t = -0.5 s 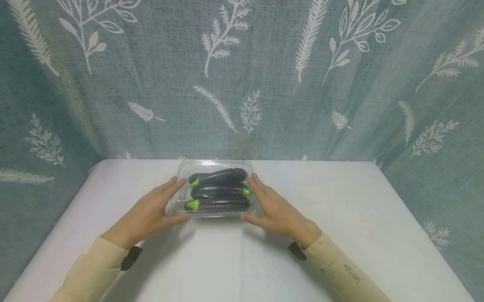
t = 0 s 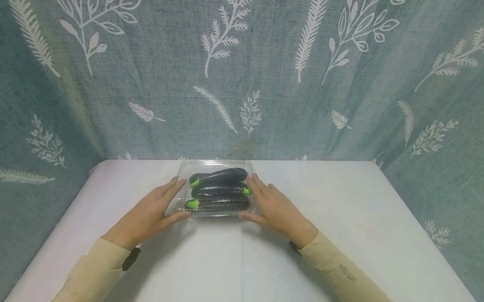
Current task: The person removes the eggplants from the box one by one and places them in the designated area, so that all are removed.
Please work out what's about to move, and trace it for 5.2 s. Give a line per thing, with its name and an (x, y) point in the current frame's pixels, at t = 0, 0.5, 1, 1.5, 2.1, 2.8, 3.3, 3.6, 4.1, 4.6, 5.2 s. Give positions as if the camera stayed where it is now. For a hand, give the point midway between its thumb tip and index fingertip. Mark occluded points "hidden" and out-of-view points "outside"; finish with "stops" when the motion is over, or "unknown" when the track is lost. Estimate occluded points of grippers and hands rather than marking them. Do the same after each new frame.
clear plastic clamshell box: (216, 189) (217, 188) (217, 187) (218, 188) (218, 187) (217, 183) (218, 182) (218, 180) (219, 175) (220, 168) (221, 166)
left hand: (181, 197) (182, 196) (182, 196) (184, 196) (183, 195) (173, 178) (174, 168) (177, 164) (178, 154) (180, 146) (181, 146)
right hand: (238, 195) (238, 196) (240, 197) (243, 197) (246, 196) (256, 178) (252, 167) (251, 163) (251, 156) stops

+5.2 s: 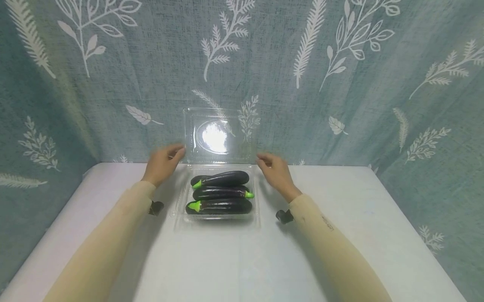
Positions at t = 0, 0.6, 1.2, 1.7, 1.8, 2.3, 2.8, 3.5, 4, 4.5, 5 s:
dark eggplant with green stem: (220, 206) (220, 206) (220, 206) (220, 206) (220, 206) (220, 206) (219, 206) (218, 207) (217, 202) (227, 189) (259, 179)
left hand: (179, 149) (162, 166) (166, 189) (178, 198) stops
right hand: (251, 157) (268, 167) (280, 167) (260, 172) (254, 175) (223, 196) (214, 204) (214, 205) (214, 201) (226, 190) (253, 179)

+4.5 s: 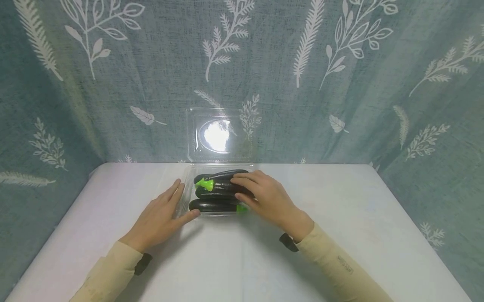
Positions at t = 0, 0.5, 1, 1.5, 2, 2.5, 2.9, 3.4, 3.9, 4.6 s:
dark eggplant with green stem: (229, 186) (260, 176) (280, 176) (293, 174) (297, 176) stops
right hand: (228, 187) (254, 177) (272, 175) (286, 174) (291, 177) (290, 179) (288, 179) (277, 169) (254, 168) (218, 183)

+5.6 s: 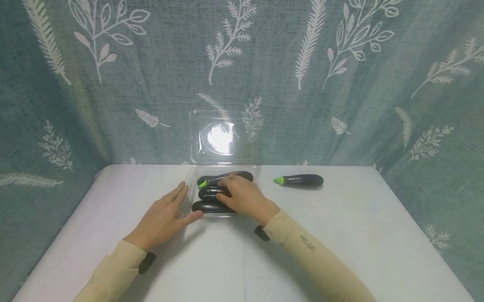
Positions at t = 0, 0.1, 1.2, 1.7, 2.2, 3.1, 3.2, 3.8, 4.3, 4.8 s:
dark eggplant with green stem: (221, 192) (221, 192) (222, 197) (222, 197) (222, 194) (267, 172) (278, 172) (298, 188) stops
right hand: (212, 190) (212, 191) (211, 196) (210, 197) (209, 194) (254, 172) (265, 172) (285, 187) (284, 192) (288, 190)

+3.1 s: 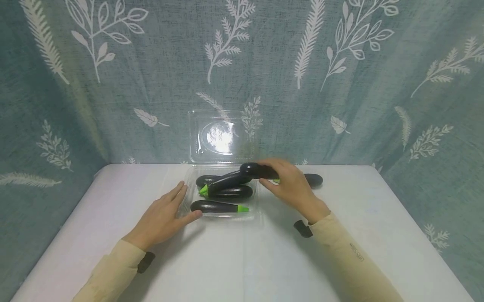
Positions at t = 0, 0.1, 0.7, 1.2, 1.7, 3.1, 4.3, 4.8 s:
dark eggplant with green stem: (265, 172) (277, 172) (298, 188) (297, 193) (298, 191) (301, 190) stops
right hand: (253, 172) (264, 172) (284, 186) (283, 192) (288, 190) (288, 186) (232, 174) (225, 176)

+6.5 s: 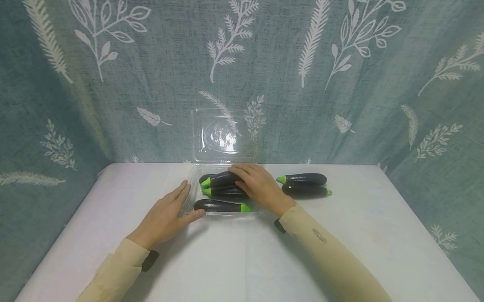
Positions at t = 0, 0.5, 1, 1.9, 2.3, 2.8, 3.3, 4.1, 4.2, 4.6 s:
dark eggplant with green stem: (228, 178) (241, 164) (259, 164) (307, 171) (309, 182) (311, 196) (311, 200) (312, 204) stops
right hand: (226, 175) (239, 165) (258, 165) (304, 172) (311, 184) (309, 195) (308, 199) stops

